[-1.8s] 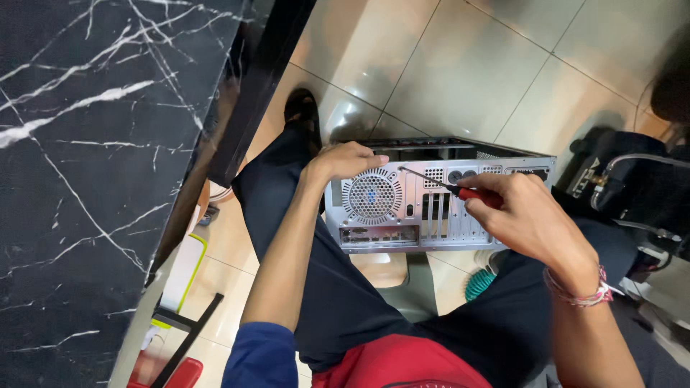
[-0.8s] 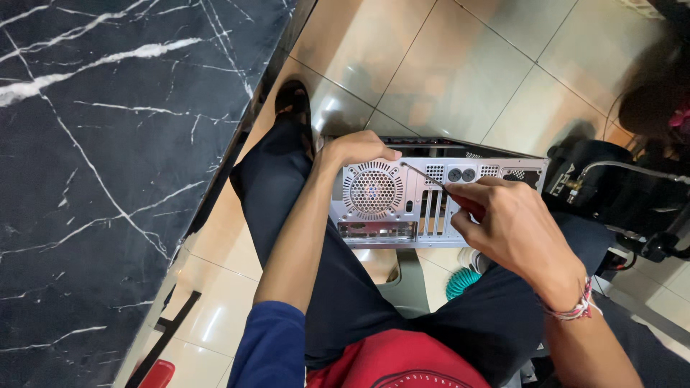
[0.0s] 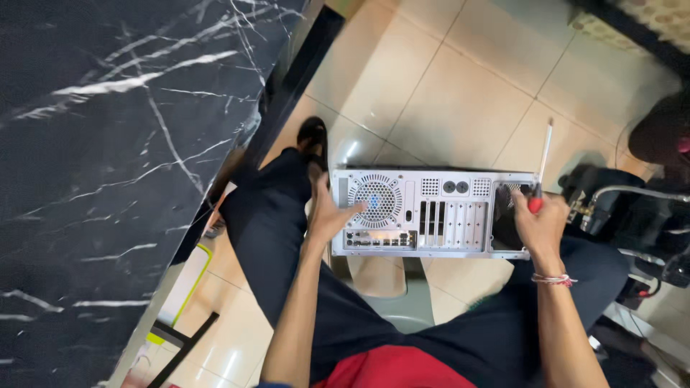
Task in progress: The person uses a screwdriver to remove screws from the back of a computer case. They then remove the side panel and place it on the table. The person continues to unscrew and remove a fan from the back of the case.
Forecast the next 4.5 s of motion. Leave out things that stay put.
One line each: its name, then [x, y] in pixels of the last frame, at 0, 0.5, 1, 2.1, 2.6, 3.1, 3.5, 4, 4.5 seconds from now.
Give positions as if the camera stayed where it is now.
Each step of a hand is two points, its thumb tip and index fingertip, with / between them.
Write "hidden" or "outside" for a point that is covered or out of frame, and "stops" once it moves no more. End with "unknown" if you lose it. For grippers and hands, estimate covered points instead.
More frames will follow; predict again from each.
silver computer case with blue top: [433, 212] [435, 212] [436, 213] [434, 227] [428, 221] [430, 233] [431, 233] [423, 211] [423, 211]
red-handled screwdriver: [538, 189] [534, 191] [542, 194] [444, 207] [443, 185] [425, 189] [426, 192] [454, 176] [477, 151]
metal I/O shield plate: [378, 239] hidden hidden hidden hidden hidden hidden [397, 130] [409, 126]
left hand: [368, 212]/[328, 178] [346, 233]/[332, 192] [348, 232]/[335, 193] [387, 205]/[379, 205] [374, 220]/[364, 216] [373, 229]/[365, 226] [385, 216]/[378, 213] [374, 167]/[390, 165] [396, 174]/[406, 166]
right hand: [513, 194]/[525, 215] [520, 212]/[526, 213] [523, 210]/[532, 210] [434, 239]/[455, 234] [427, 201]/[450, 217] [425, 200]/[435, 206] [422, 203]/[431, 211] [455, 203]/[465, 203] [453, 170]/[452, 155]

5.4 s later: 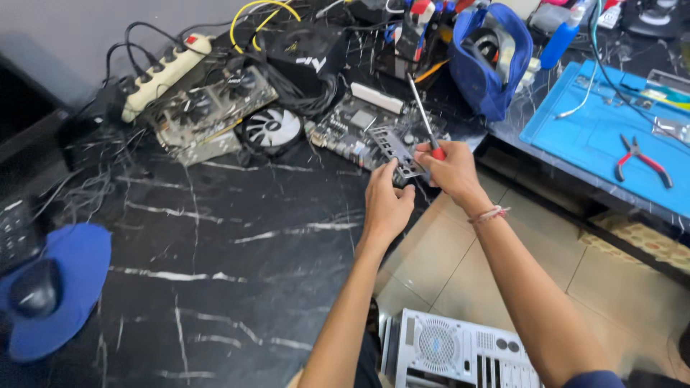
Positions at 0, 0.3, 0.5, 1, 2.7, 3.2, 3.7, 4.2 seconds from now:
silver computer case with blue top: [464, 354] [464, 354] [464, 354] [484, 381] hidden hidden hidden hidden
red-handled screwdriver: [432, 140] [490, 181] [503, 289] [498, 330] hidden hidden hidden hidden
left hand: [413, 190]/[396, 162] [426, 209]/[424, 202] [462, 293]/[451, 303] [464, 337]/[428, 336] outside unknown
right hand: [417, 160]/[416, 151] [462, 193]/[460, 191] [504, 313]/[487, 308] [503, 364]/[500, 361] unknown

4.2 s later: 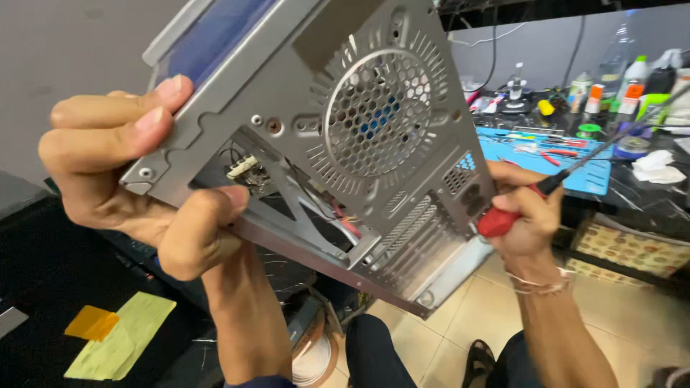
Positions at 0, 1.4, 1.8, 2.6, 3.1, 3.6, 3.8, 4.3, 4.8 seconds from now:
silver computer case with blue top: [345, 145] [276, 133] [270, 150] [277, 132] [261, 127] stops
red-handled screwdriver: [550, 185] [360, 185] [358, 179] [353, 182] [341, 171] [309, 195] [290, 196] [308, 188] [312, 213]
left hand: [223, 194]/[162, 139] [257, 124]/[255, 104] [285, 147]/[281, 138] [310, 161]/[273, 145] [278, 170]/[245, 153] [322, 191]/[297, 173] [313, 206]/[275, 185] [319, 209]/[319, 191] [329, 235]/[325, 227]
right hand: [503, 211]/[483, 177] [346, 196]/[335, 188] [344, 189]/[343, 195] [338, 188]/[325, 187] [324, 176]/[319, 183] [297, 202]/[313, 206] [283, 209]/[305, 210] [311, 149]/[291, 135] [304, 160]/[285, 153]

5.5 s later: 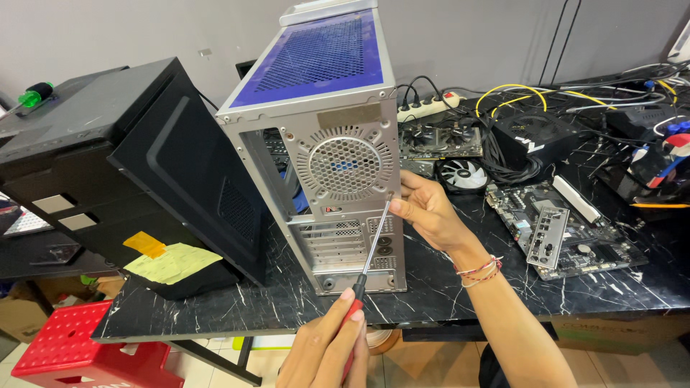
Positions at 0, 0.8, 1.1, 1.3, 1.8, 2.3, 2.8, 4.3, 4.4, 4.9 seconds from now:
silver computer case with blue top: [326, 149] [320, 156] [322, 159] stops
red-handled screwdriver: [360, 285] [375, 291] [377, 295] [386, 301] [391, 303] [391, 300] [393, 291] [386, 286] [388, 287] [379, 291]
left hand: [360, 323]/[363, 317] [379, 353]/[379, 368] [384, 354]/[392, 356] [401, 368]/[402, 358] [396, 332]/[406, 353] [400, 365]/[411, 376] [415, 354]/[404, 369] [414, 326]/[386, 349] [435, 345]/[383, 359] [399, 373]/[366, 360]

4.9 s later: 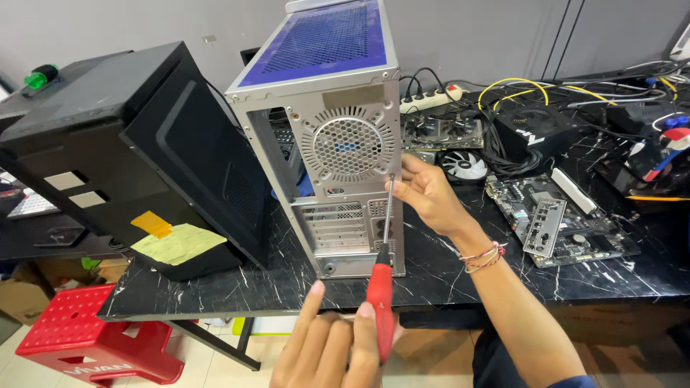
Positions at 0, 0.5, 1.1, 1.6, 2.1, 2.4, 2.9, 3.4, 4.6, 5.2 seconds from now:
red-handled screwdriver: [383, 257] [374, 249] [369, 240] [381, 245] [379, 243] [379, 243] [380, 244] [377, 242] [376, 246] [383, 246]
left hand: [400, 331]/[369, 319] [395, 314]/[350, 315] [366, 291]/[355, 298] [423, 306]/[358, 313] [411, 306]/[362, 305] [401, 296]/[368, 289] [422, 300]/[356, 312] [408, 304]/[362, 291] [404, 311]/[353, 314] [415, 312]/[364, 319]

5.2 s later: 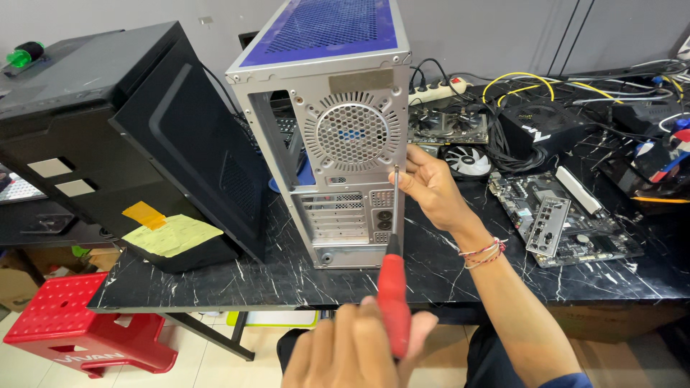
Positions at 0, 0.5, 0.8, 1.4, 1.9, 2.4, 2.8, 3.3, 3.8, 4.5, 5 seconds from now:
red-handled screwdriver: [394, 248] [390, 245] [395, 246] [391, 243] [385, 238] [388, 244] [386, 244] [390, 246] [369, 242] [347, 241] [380, 235]
left hand: [428, 320]/[373, 325] [433, 314]/[394, 295] [393, 293]/[378, 320] [442, 313]/[395, 303] [421, 303]/[358, 322] [397, 307]/[386, 300] [406, 326]/[371, 308] [393, 308]/[385, 312] [385, 312]/[332, 311] [305, 286]/[285, 282] [328, 261]/[325, 256]
right hand: [393, 180]/[383, 155] [393, 181]/[384, 155] [393, 181]/[397, 141] [395, 179]/[403, 172] [394, 178]/[405, 171] [402, 174]/[401, 169] [396, 179]/[408, 169] [397, 178]/[403, 170] [402, 177]/[400, 170] [425, 165]/[423, 164] [438, 201]/[433, 195]

